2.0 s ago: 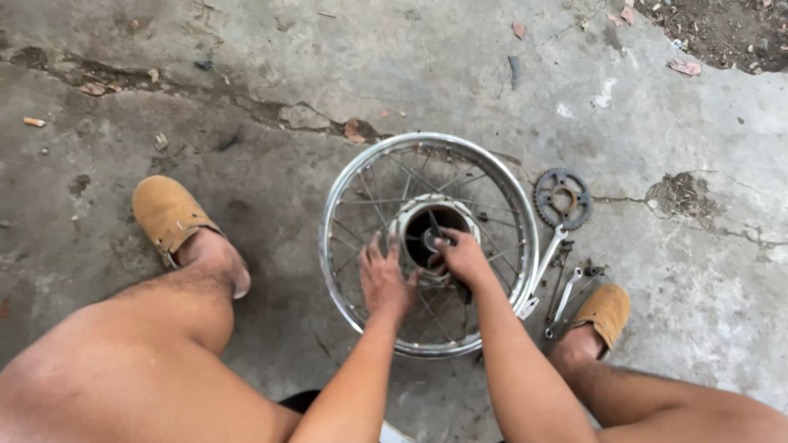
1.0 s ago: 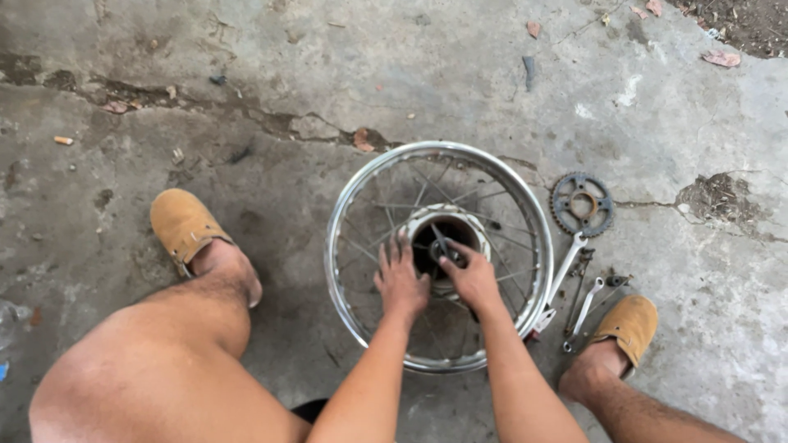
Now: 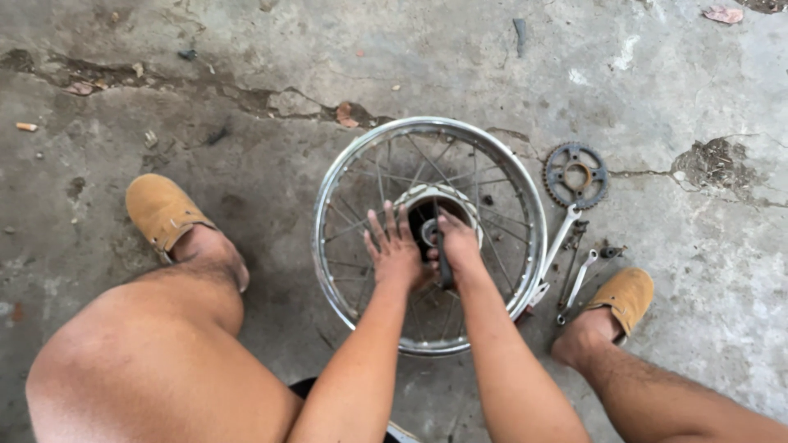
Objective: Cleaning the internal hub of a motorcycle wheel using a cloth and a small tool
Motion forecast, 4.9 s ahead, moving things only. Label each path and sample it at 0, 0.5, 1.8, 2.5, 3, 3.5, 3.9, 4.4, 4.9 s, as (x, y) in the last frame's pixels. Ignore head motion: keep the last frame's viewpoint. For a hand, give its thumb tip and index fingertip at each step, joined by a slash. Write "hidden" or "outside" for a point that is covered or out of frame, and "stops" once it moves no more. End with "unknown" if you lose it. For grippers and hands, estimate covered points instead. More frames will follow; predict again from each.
black-handled knife: (442, 250) (442, 244) (473, 227) (481, 227) (471, 228) (467, 256) (464, 254) (439, 260) (437, 265)
left hand: (433, 267)/(400, 209) (422, 264)/(400, 211) (458, 271)/(400, 202) (455, 273)/(402, 202) (454, 276)/(403, 202) (457, 271)/(404, 201) (452, 272)/(405, 208) (431, 269)/(385, 229) (399, 253)/(385, 249)
right hand: (445, 217)/(442, 211) (447, 220)/(435, 229) (464, 226)/(462, 215) (466, 216)/(469, 212) (450, 219)/(453, 210) (450, 232)/(458, 233) (442, 228)/(453, 224) (411, 248)/(426, 238) (410, 245)/(418, 243)

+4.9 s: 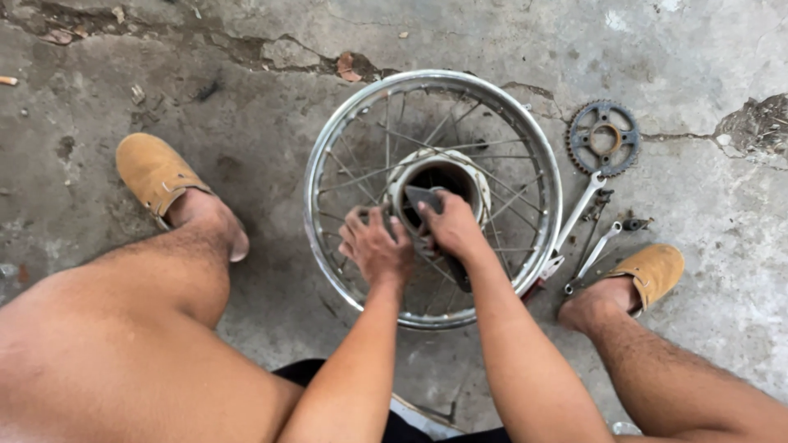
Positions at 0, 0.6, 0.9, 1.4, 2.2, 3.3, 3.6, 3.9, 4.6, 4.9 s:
spoked chrome motorcycle wheel: (433, 199) (431, 198) (430, 202) (435, 207) (441, 210) (439, 214) (441, 216) stops
black-handled knife: (440, 234) (424, 262) (427, 265) (426, 276) (418, 275) (442, 294) (436, 291) (435, 287) (445, 299) (446, 302)
left hand: (400, 220)/(384, 214) (383, 182)/(385, 202) (379, 189)/(383, 207) (374, 200)/(381, 214) (383, 203)/(390, 215) (387, 200)/(389, 216) (389, 203)/(392, 216) stops
right hand: (412, 212)/(420, 209) (413, 225)/(409, 233) (417, 231)/(413, 244) (410, 242)/(407, 253) (406, 239)/(405, 250) (420, 263)/(429, 280) (408, 260)/(419, 282) (409, 256)/(420, 279) (422, 264)/(434, 276) (423, 263)/(435, 273)

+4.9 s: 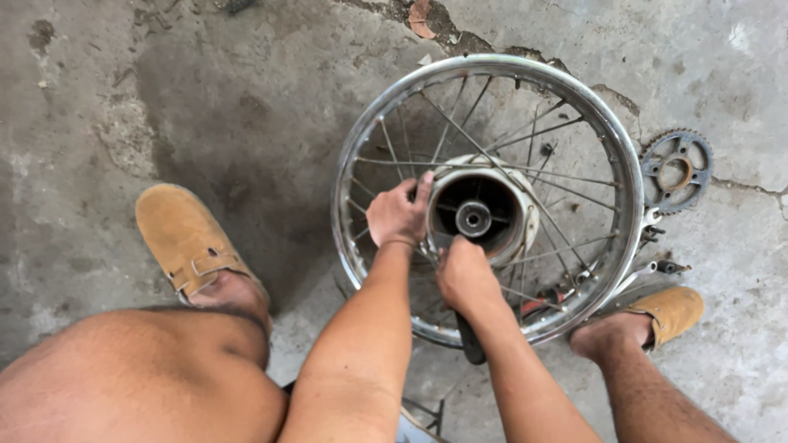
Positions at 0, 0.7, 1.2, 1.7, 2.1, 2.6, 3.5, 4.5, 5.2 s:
black-handled knife: (459, 298) (459, 301) (457, 287) (450, 291) (446, 280) (443, 262) (443, 280) (442, 266) (440, 263)
left hand: (426, 178)/(421, 189) (429, 178)/(423, 186) (432, 177)/(427, 188) (412, 167)/(419, 199) (411, 166)/(420, 197) (412, 166)/(420, 196) (412, 164)/(416, 194) stops
right hand: (444, 250)/(452, 261) (447, 254)/(454, 265) (445, 245)/(447, 266) (438, 248)/(436, 274) (436, 240)/(432, 266) (429, 220)/(433, 239) (435, 238)/(440, 243) (437, 222)/(444, 230) (426, 238)/(429, 211)

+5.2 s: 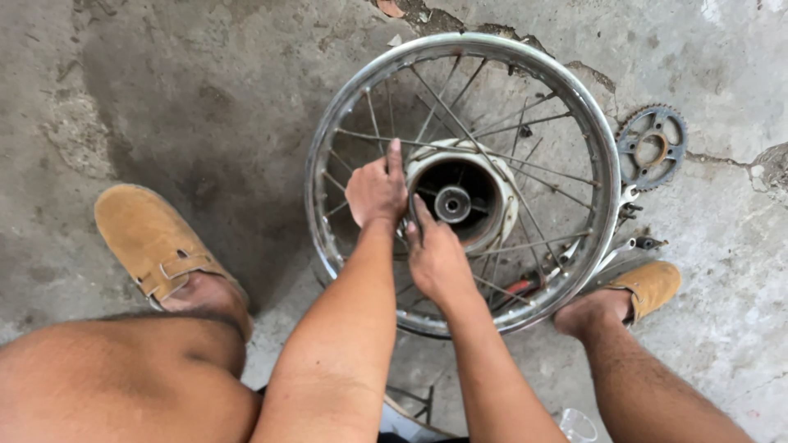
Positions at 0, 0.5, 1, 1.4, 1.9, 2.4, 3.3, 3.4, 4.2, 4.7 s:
right hand: (411, 226)/(413, 198) (401, 227)/(410, 200) (408, 212)/(415, 186) (399, 214)/(414, 188) (408, 221)/(416, 196) (417, 214)/(421, 182) (422, 208)/(411, 213) (418, 217)/(407, 220) (426, 200)/(423, 210) (422, 203)/(418, 212)

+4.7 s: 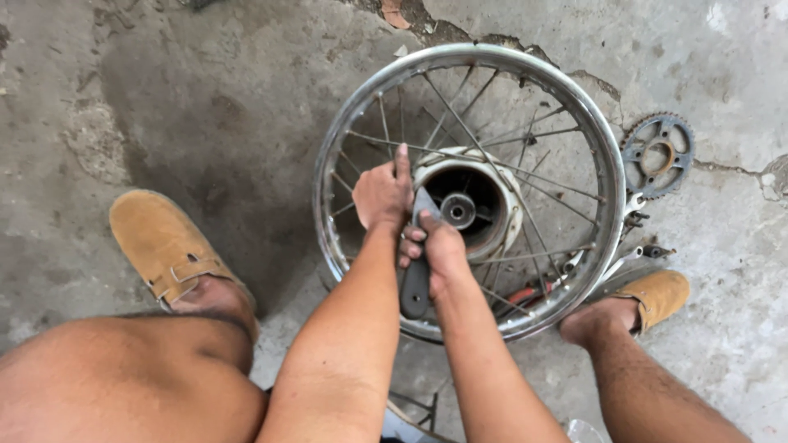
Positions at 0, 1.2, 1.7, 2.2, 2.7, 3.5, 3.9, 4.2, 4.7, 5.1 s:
spoked chrome motorcycle wheel: (467, 197) (464, 192) (459, 200) (455, 177) (459, 178) (447, 173) (448, 177) (440, 173) stops
black-handled knife: (420, 252) (444, 229) (460, 232) (471, 215) (491, 205) (492, 216) (494, 209) (489, 212) (492, 223) (496, 225)
left hand: (401, 147)/(405, 178) (399, 143)/(403, 174) (400, 148)/(402, 181) (425, 160)/(407, 174) (423, 178)/(384, 172) (464, 221)/(434, 122) (455, 224)/(439, 118) (465, 201)/(450, 118) (466, 207)/(456, 117) (472, 220)/(431, 122)
right hand: (428, 212)/(423, 221) (450, 188)/(438, 187) (480, 192)/(454, 204) (469, 188)/(461, 184) (481, 188)/(491, 168) (482, 202)/(491, 188) (480, 198)/(491, 177) (476, 200)/(489, 180) (477, 212)/(489, 193) (483, 212)/(493, 195)

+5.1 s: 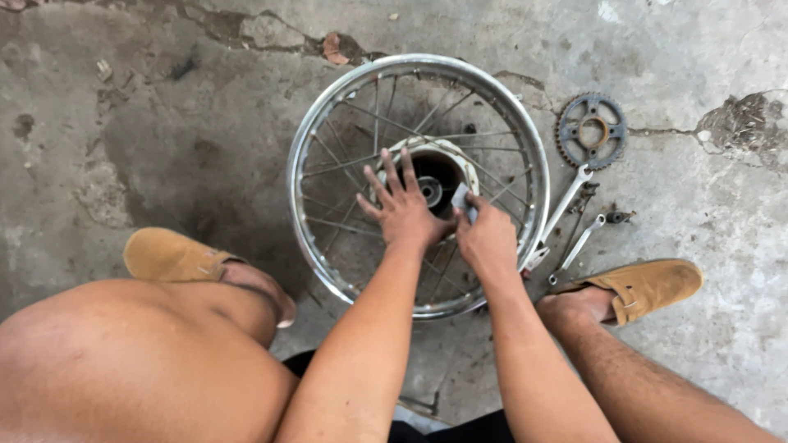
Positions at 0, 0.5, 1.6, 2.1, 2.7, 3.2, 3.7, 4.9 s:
black-handled knife: (477, 224) (473, 223) (461, 217) (452, 211) (460, 211) (460, 208) (463, 213) (459, 207)
left hand: (456, 225)/(403, 152) (450, 221)/(406, 154) (462, 237)/(431, 166) (430, 222)/(389, 156) (432, 224)/(389, 154) (432, 224)/(389, 153) (432, 224)/(390, 153) (433, 222)/(401, 140)
right hand: (461, 215)/(469, 201) (458, 212)/(465, 202) (476, 226)/(485, 223) (439, 200)/(444, 191) (444, 205)/(448, 192) (442, 202)/(447, 187) (447, 208)/(452, 193) (441, 199)/(448, 186)

